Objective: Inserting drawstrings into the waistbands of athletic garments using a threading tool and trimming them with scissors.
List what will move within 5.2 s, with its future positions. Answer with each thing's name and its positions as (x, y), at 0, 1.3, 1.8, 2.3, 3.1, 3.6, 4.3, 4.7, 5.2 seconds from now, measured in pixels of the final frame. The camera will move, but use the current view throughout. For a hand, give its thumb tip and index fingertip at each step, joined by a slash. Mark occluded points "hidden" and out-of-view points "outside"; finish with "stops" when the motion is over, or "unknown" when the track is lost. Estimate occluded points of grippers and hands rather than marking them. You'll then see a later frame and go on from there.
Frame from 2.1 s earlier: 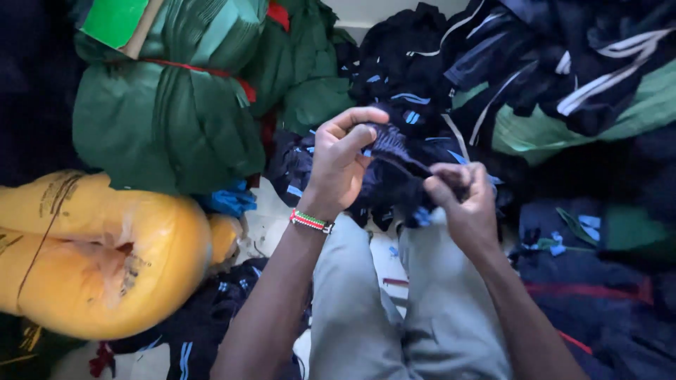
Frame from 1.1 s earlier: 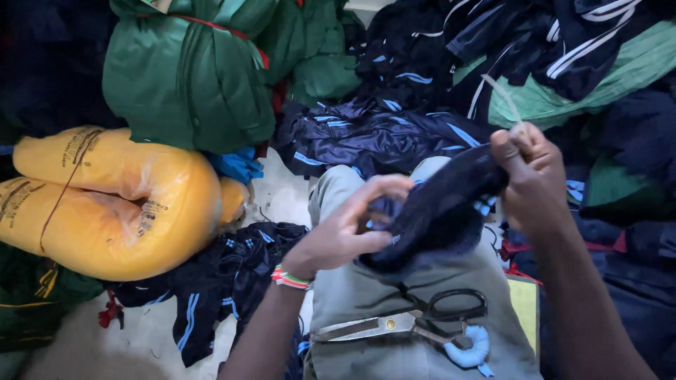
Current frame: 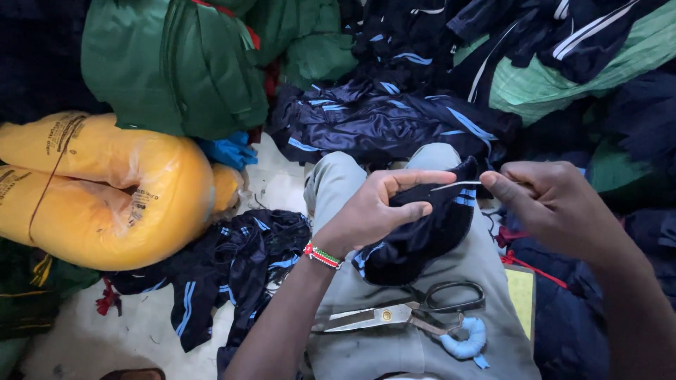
navy shorts with light blue stripes: (425, 234) (418, 225) (415, 220) (408, 232) (434, 216) (424, 218) (425, 206) (425, 200) (423, 200)
left hand: (422, 215)/(451, 180) (399, 204)/(396, 196) (391, 197)/(391, 192) (386, 204)/(397, 183) (411, 209)/(415, 201) (429, 190)/(409, 207) (412, 193)/(413, 189) (376, 197)/(399, 178) (393, 184)/(396, 158)
right hand: (489, 185)/(504, 216) (431, 189)/(428, 182) (430, 197)/(429, 189) (410, 203)/(408, 186) (453, 181)/(460, 190) (480, 138)/(423, 182) (450, 179)/(457, 184) (456, 179)/(457, 176) (411, 173)/(419, 157)

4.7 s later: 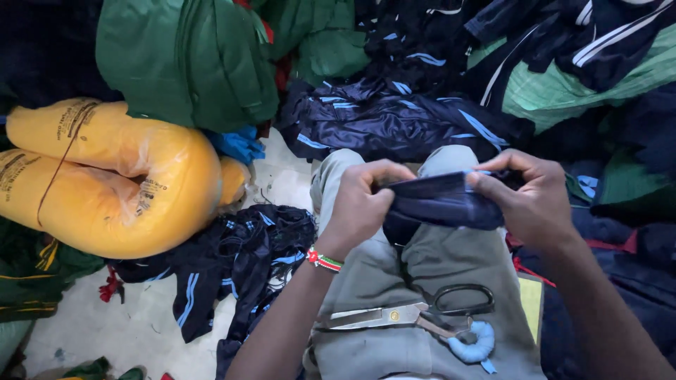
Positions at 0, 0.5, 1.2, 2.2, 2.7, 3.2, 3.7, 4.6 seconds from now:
navy shorts with light blue stripes: (441, 203) (441, 203) (448, 212) (464, 203) (448, 209) (448, 204) (436, 189) (452, 205)
left hand: (391, 198)/(416, 179) (410, 185)/(415, 159) (444, 184)/(442, 188) (449, 195)/(448, 190) (416, 194)/(421, 162) (426, 176)/(425, 167) (374, 186)/(394, 170) (440, 180)/(427, 198)
right hand: (474, 182)/(476, 179) (429, 175)/(438, 158) (459, 160)/(464, 174) (469, 195)/(480, 179) (441, 187)/(440, 167) (468, 160)/(460, 151) (473, 156)/(475, 153) (561, 134)/(449, 168)

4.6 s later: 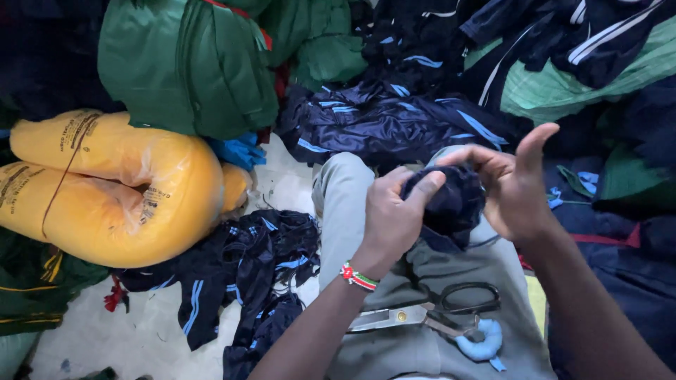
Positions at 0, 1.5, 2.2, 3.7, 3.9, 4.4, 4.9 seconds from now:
navy shorts with light blue stripes: (449, 206) (449, 208) (440, 199) (456, 207) (451, 208) (453, 192) (453, 187)
navy drawstring cord: (481, 244) (407, 268) (405, 266) (411, 273) hidden hidden hidden
left hand: (437, 181)/(424, 200) (439, 172)/(442, 162) (420, 173)/(415, 175) (458, 190)/(431, 199) (446, 191)/(426, 212) (428, 170)/(432, 182) (432, 180)/(432, 198)
right hand: (551, 134)/(445, 170) (442, 179)/(438, 136) (440, 180)/(436, 147) (503, 141)/(438, 177) (496, 160)/(459, 191) (493, 187)/(520, 191) (521, 209)/(504, 122)

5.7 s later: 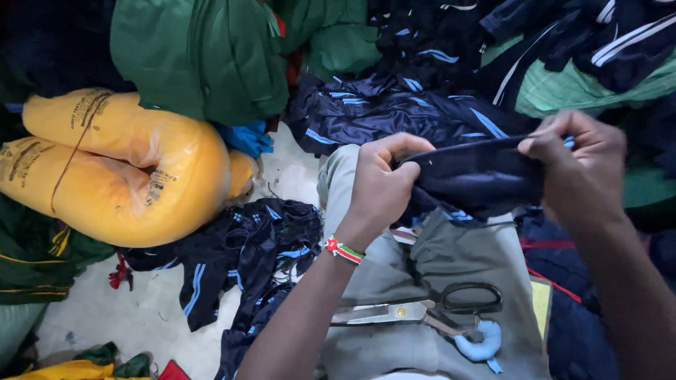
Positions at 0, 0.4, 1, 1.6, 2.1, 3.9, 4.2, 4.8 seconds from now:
navy shorts with light blue stripes: (470, 182) (467, 203) (468, 209) (425, 179) (436, 231) (411, 161) (443, 186) (438, 176)
thin metal threading tool: hidden hidden (444, 181) (465, 174) (481, 169) hidden (537, 131) (535, 111)
navy drawstring cord: (488, 224) (449, 219) (479, 222) (512, 226) hidden (472, 198) (506, 160) (398, 206)
left hand: (416, 173)/(437, 158) (453, 179)/(456, 171) (447, 171)/(447, 174) (445, 134)/(435, 128) (474, 164)/(472, 173) (437, 167)/(442, 165) (396, 179)/(402, 141) (404, 131)/(397, 141)
right hand: (523, 148)/(533, 150) (475, 170)/(470, 155) (482, 166)/(472, 164) (450, 161)/(438, 142) (486, 146)/(465, 168) (541, 151)/(526, 160) (497, 178)/(525, 163) (481, 169)/(518, 148)

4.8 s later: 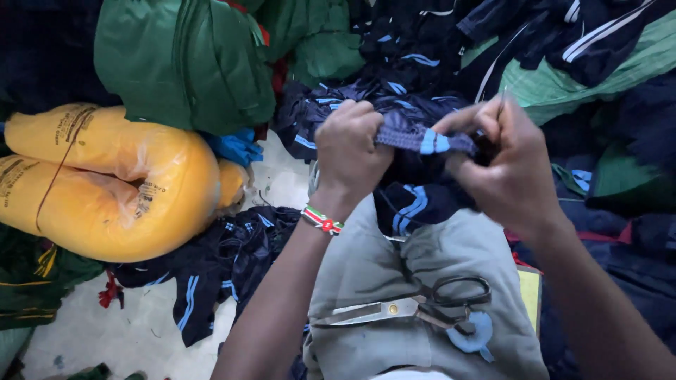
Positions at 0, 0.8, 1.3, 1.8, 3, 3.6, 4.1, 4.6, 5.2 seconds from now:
navy shorts with light blue stripes: (423, 174) (427, 163) (481, 213) (427, 153) (427, 153) (427, 153) (427, 153) (426, 183) (232, 135)
thin metal threading tool: (503, 106) (544, 151) hidden hidden hidden (397, 238) hidden hidden hidden
large scissors with blue-wrapped handle: (409, 308) (409, 308) (409, 308) (409, 308) (394, 260) (361, 269) (410, 316) stops
navy drawstring cord: (382, 203) (388, 222) (420, 251) (398, 224) (308, 229) (355, 250) (427, 198) (543, 149) (596, 201)
left hand: (384, 131)/(378, 140) (376, 112)/(370, 146) (345, 191)/(349, 218) (414, 161)/(425, 177) (292, 261)/(303, 273) (297, 257)/(308, 266) (410, 211)/(420, 212) (426, 162)/(394, 151) (179, 189)/(170, 182)
right hand: (458, 163)/(489, 141) (520, 196)/(537, 181) (507, 199)/(494, 210) (467, 265)/(468, 255) (452, 241)/(454, 248) (415, 295)/(409, 268) (446, 266)/(465, 237) (635, 106)/(615, 109) (436, 349)/(457, 344)

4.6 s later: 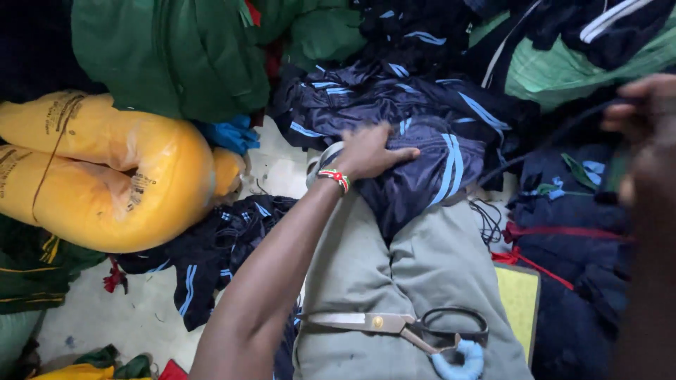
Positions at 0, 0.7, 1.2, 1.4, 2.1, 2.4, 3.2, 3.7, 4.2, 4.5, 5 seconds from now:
navy shorts with light blue stripes: (420, 174) (185, 133) (252, 325) stops
thin metal threading tool: hidden hidden hidden (621, 75) (509, 154) (452, 145) (468, 180) (471, 196) (457, 196) (463, 179) (462, 175)
navy drawstring cord: (549, 137) (607, 190) (648, 65) (576, 95) (546, 96) (558, 139) (478, 143) (488, 147) (484, 158) (480, 161) (476, 163)
left hand: (420, 152)/(388, 139) (147, 187)/(139, 178) unknown
right hand: (658, 91)/(634, 93) (431, 336)/(452, 332) (622, 58)/(602, 69) (552, 86)/(573, 98) (551, 110)/(551, 111) (558, 109)/(544, 110) (488, 152)/(488, 140) (495, 154)/(489, 150) (490, 166)/(481, 157) (488, 172)/(478, 161) (485, 172)/(476, 165)

